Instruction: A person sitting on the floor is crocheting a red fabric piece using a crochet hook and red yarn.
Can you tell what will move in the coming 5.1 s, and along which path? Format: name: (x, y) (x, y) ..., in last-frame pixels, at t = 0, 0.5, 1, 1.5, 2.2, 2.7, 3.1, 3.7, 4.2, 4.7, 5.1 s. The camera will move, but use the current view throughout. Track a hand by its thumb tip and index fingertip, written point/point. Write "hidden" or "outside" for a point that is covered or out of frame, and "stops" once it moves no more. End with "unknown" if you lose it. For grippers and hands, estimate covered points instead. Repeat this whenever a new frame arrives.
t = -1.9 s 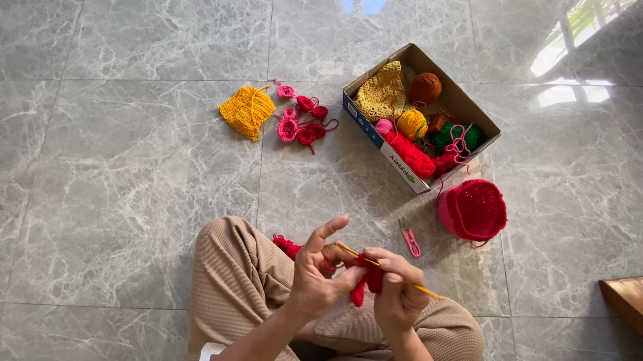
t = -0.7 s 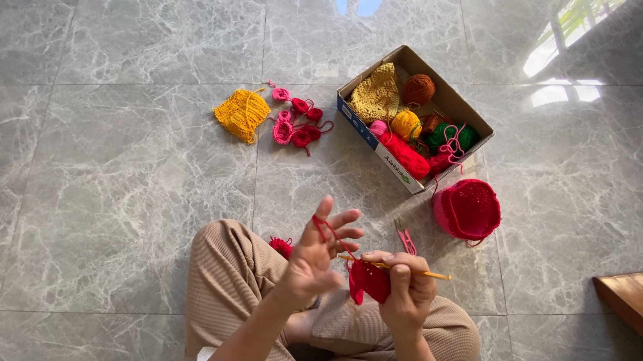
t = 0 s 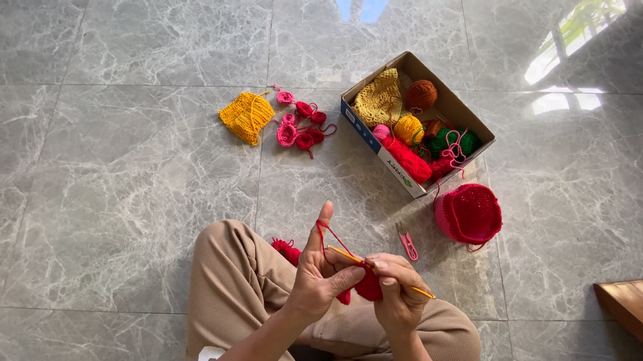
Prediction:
orange crochet hook: (382, 272) (384, 275) (411, 273) (381, 279) (394, 264) (379, 269) (388, 256) (402, 256) (398, 269) (365, 293) (378, 295)
red crocheted fabric piece: (365, 283) (363, 279) (365, 282) (362, 278) (356, 264) (363, 268) (370, 273) (358, 277) (342, 270) (350, 266) (349, 266)
left hand: (357, 273)/(325, 207) (351, 274)/(323, 205) (342, 268)/(334, 211) (347, 274)/(340, 218) (352, 271)/(340, 218) (357, 278)/(345, 224) (354, 276)/(346, 220) (353, 282)/(348, 236) (347, 278)/(345, 236) (352, 270)/(336, 224) (342, 276)/(343, 237)
right hand: (382, 278)/(377, 270) (386, 281)/(381, 270) (422, 278)/(413, 276) (376, 282)/(374, 274) (409, 272)/(391, 260) (377, 271)/(375, 267) (407, 264)/(393, 253) (422, 253)/(406, 256) (401, 270)/(392, 268) (350, 289)/(353, 277) (376, 309)/(374, 289)

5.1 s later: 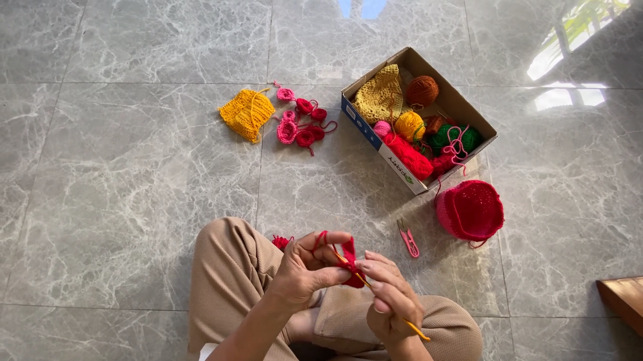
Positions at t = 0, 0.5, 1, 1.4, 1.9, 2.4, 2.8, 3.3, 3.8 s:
orange crochet hook: (380, 295) (405, 263) (388, 270) (373, 276) (409, 284) (410, 289) (392, 274) (404, 287) (407, 269)
red crocheted fabric piece: (351, 266) (351, 273) (371, 276) (360, 275) (360, 280) (350, 282) (370, 277) (357, 280) (354, 271)
left hand: (343, 276)/(345, 236) (349, 274)/(344, 232) (361, 277)/(342, 221) (353, 276)/(335, 214) (349, 278)/(332, 212) (340, 276)/(340, 220) (364, 283)/(347, 224) (345, 275)/(343, 216) (349, 274)/(344, 224)
right hand: (377, 308)/(376, 289) (424, 264)/(404, 261) (395, 275)/(383, 267) (369, 279)/(365, 272) (412, 290)/(403, 276) (413, 293)/(403, 283) (396, 280)/(385, 269) (408, 295)/(401, 279) (430, 273)/(407, 266)

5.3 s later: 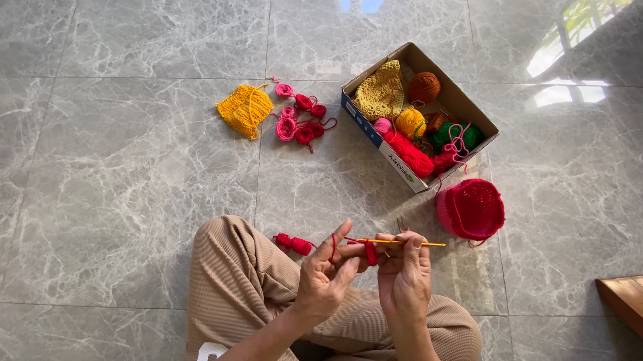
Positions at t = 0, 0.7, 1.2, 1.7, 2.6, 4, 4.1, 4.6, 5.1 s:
orange crochet hook: (396, 242) (389, 254) (411, 266) (399, 252) (384, 288) (400, 261) (400, 261) (405, 263) (395, 267)
red crocheted fabric piece: (369, 253) (349, 264) (366, 270) (336, 269) (326, 268) (356, 281) (360, 279) (378, 272) (360, 279)
small red yarn skein: (294, 244) (294, 244) (294, 244) (294, 244) (294, 244) (294, 244) (294, 244) (311, 266) (334, 271)
left hand: (357, 265)/(348, 221) (365, 266)/(345, 217) (362, 271)/(362, 231) (353, 287)/(352, 230) (347, 264)/(341, 224) (309, 255)/(314, 273) (306, 251)/(329, 211) (314, 245)/(311, 267) (343, 239)/(341, 218)
right hand: (421, 243)/(403, 240) (403, 258)/(386, 251) (418, 273)/(406, 259) (414, 248)/(396, 250) (370, 284)/(368, 281) (423, 260)/(405, 258) (421, 261)/(403, 257) (429, 263)/(410, 261) (415, 271)/(397, 265)

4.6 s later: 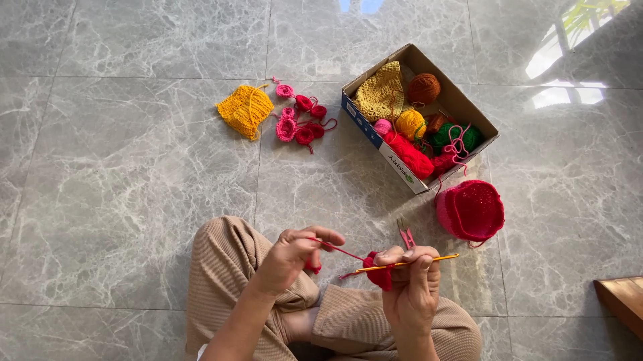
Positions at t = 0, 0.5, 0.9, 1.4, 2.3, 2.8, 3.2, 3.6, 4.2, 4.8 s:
orange crochet hook: (406, 263) (396, 267) (392, 268) (369, 270) (372, 275) (403, 277) (386, 268) (399, 272) (401, 264) (364, 280)
red crocheted fabric piece: (379, 272) (361, 279) (359, 275) (342, 280) (342, 277) (330, 295) (339, 289) (343, 279) (327, 271) (335, 278)
small red yarn skein: (312, 266) (334, 271) (290, 253) stops
left hand: (314, 244)/(312, 267) (343, 239)/(341, 217) (358, 283)/(341, 200) (349, 266)/(337, 209) (363, 275)/(340, 220) (325, 278)/(341, 249) (356, 273)/(334, 205) (357, 275)/(339, 211) (343, 284)/(348, 231) (351, 273)/(337, 211)
right hand: (430, 263)/(411, 260) (415, 270)/(398, 264) (411, 273)/(392, 264) (360, 273)/(361, 265) (360, 274)/(360, 265) (410, 278)/(398, 273) (389, 274)/(377, 265) (400, 272)/(394, 267) (407, 263)/(391, 260) (348, 283)/(351, 276)

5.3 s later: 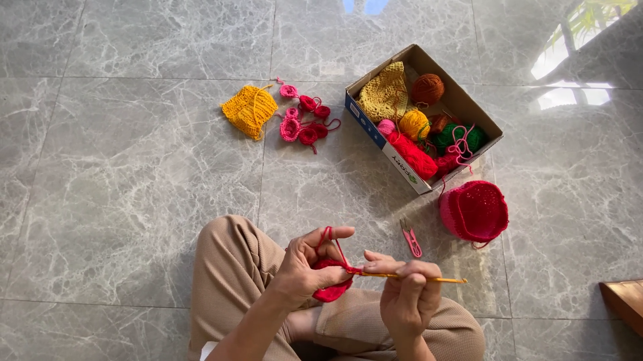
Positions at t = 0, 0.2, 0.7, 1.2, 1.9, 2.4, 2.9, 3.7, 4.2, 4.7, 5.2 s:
orange crochet hook: (410, 277) (384, 280) (373, 280) (382, 278) (382, 276) (414, 277) (394, 266) (401, 258) (401, 262) (390, 286) (404, 256)
red crocheted fabric piece: (333, 282) (342, 278) (338, 287) (345, 274) (341, 272) (328, 287) (342, 277) (378, 262) (358, 275) (330, 274) (340, 284)
left hand: (343, 276)/(350, 232) (358, 274)/(347, 221) (352, 277)/(355, 220) (360, 277)/(355, 223) (360, 278)/(346, 221) (337, 281)/(347, 259) (360, 276)/(341, 213) (302, 239)/(303, 253) (356, 281)/(341, 208) (353, 272)/(343, 216) (353, 288)/(342, 214)
right hand: (421, 282)/(404, 272) (377, 278)/(375, 271) (361, 284)/(360, 273) (379, 279)/(374, 269) (373, 275)/(372, 271) (421, 275)/(409, 271) (406, 271)/(390, 264) (420, 258)/(405, 256) (415, 266)/(399, 259) (379, 276)/(378, 272) (422, 250)/(406, 251)

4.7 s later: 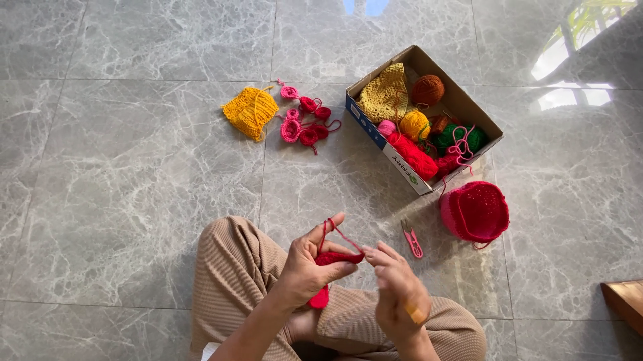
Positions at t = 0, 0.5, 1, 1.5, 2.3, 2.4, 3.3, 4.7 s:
orange crochet hook: (390, 285) (404, 254) (408, 265) (366, 283) (382, 289) (379, 287) (379, 284) (404, 265)
red crocheted fabric piece: (330, 273) (340, 283) (339, 279) (337, 281) (340, 278) (339, 275) (341, 276) (330, 270)
left hand: (353, 271)/(343, 215) (353, 286)/(342, 212) (351, 287)/(344, 217) (354, 277)/(337, 212) (358, 277)/(335, 212) (359, 273)/(334, 212) (359, 281)/(345, 222) (346, 262)/(353, 242)
right hand: (379, 275)/(378, 271) (422, 249)/(406, 250) (419, 263)/(404, 262) (352, 282)/(355, 280) (372, 289)/(372, 279) (368, 286)/(367, 278) (364, 277)/(362, 271) (406, 263)/(399, 258)

